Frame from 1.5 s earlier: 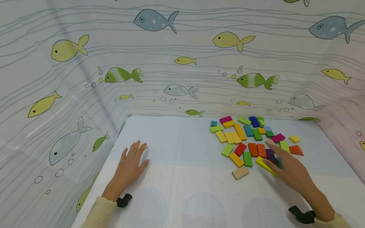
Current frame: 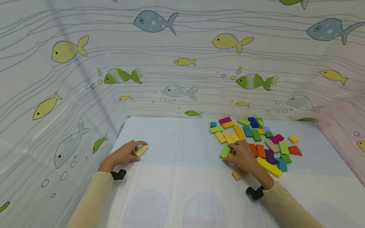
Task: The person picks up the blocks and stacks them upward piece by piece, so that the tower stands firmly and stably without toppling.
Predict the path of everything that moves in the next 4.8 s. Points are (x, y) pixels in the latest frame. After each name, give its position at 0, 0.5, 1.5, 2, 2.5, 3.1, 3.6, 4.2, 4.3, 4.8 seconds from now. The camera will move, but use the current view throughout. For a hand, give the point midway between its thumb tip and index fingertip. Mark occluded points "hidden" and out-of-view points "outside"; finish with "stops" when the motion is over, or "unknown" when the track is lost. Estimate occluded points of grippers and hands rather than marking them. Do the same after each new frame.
striped natural wood block: (142, 150) (154, 158) (174, 167) stops
lime green block: (225, 151) (212, 153) (182, 168) stops
short amber block: (232, 156) (232, 156) (232, 156) (232, 156) (235, 160) (237, 161) (228, 159) (190, 166) (187, 166) (187, 167)
left hand: (140, 152) (153, 159) (176, 170) stops
right hand: (223, 153) (209, 156) (178, 170) (183, 164) (227, 159) (233, 163) (223, 162) (185, 169) (183, 169) (189, 167)

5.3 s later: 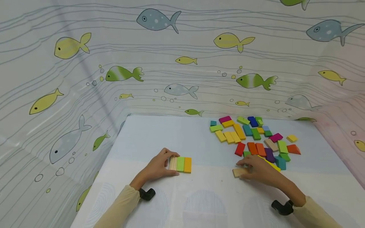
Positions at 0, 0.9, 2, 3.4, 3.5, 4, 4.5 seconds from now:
plain natural wood block: (240, 172) (240, 173) (195, 165) stops
short yellow block: (221, 136) (221, 136) (221, 136) (217, 137) (216, 137) (196, 145) (178, 153)
right hand: (234, 173) (235, 176) (190, 167) (217, 142) (216, 143) (195, 149) (178, 154)

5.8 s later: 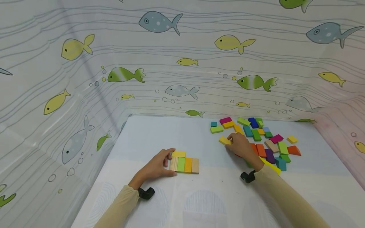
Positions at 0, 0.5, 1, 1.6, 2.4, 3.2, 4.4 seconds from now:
short yellow block: (225, 141) (211, 144) (192, 152) stops
short yellow block: (236, 138) (236, 138) (236, 138) (236, 138) (234, 138) (197, 157) (177, 176)
right hand: (224, 144) (209, 147) (190, 155) (199, 148) (233, 143) (196, 161) (195, 165)

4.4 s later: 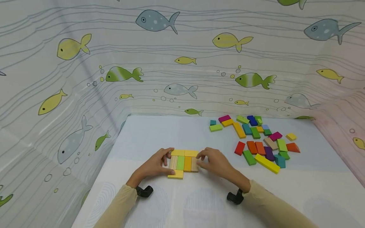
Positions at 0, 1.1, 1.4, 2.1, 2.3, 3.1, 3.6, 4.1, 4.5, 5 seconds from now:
green block: (249, 158) (242, 158) (221, 164) (191, 176) stops
red block: (240, 148) (240, 148) (240, 148) (240, 148) (240, 148) (238, 148) (236, 148) (210, 149) (189, 157) (177, 161)
right hand: (194, 163) (240, 162) (219, 168) (190, 180) (190, 179) (233, 148) (233, 149) (207, 151) (185, 160) (174, 164)

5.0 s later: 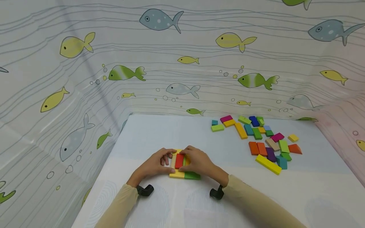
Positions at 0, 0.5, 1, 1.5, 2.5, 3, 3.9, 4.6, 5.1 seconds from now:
orange block: (254, 148) (254, 148) (254, 148) (255, 149) (236, 148) (213, 153) (195, 162) stops
right hand: (175, 163) (204, 150) (249, 149) (250, 149) (232, 149) (208, 156) (189, 164) (235, 134) (240, 137)

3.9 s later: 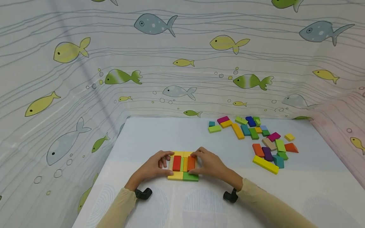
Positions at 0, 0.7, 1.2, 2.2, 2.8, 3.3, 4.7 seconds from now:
long amber block: (238, 131) (238, 131) (237, 130) (225, 133) (199, 147) (185, 156) (184, 158)
right hand: (186, 165) (232, 134) (237, 138) (227, 139) (202, 152) (188, 160) (259, 163)

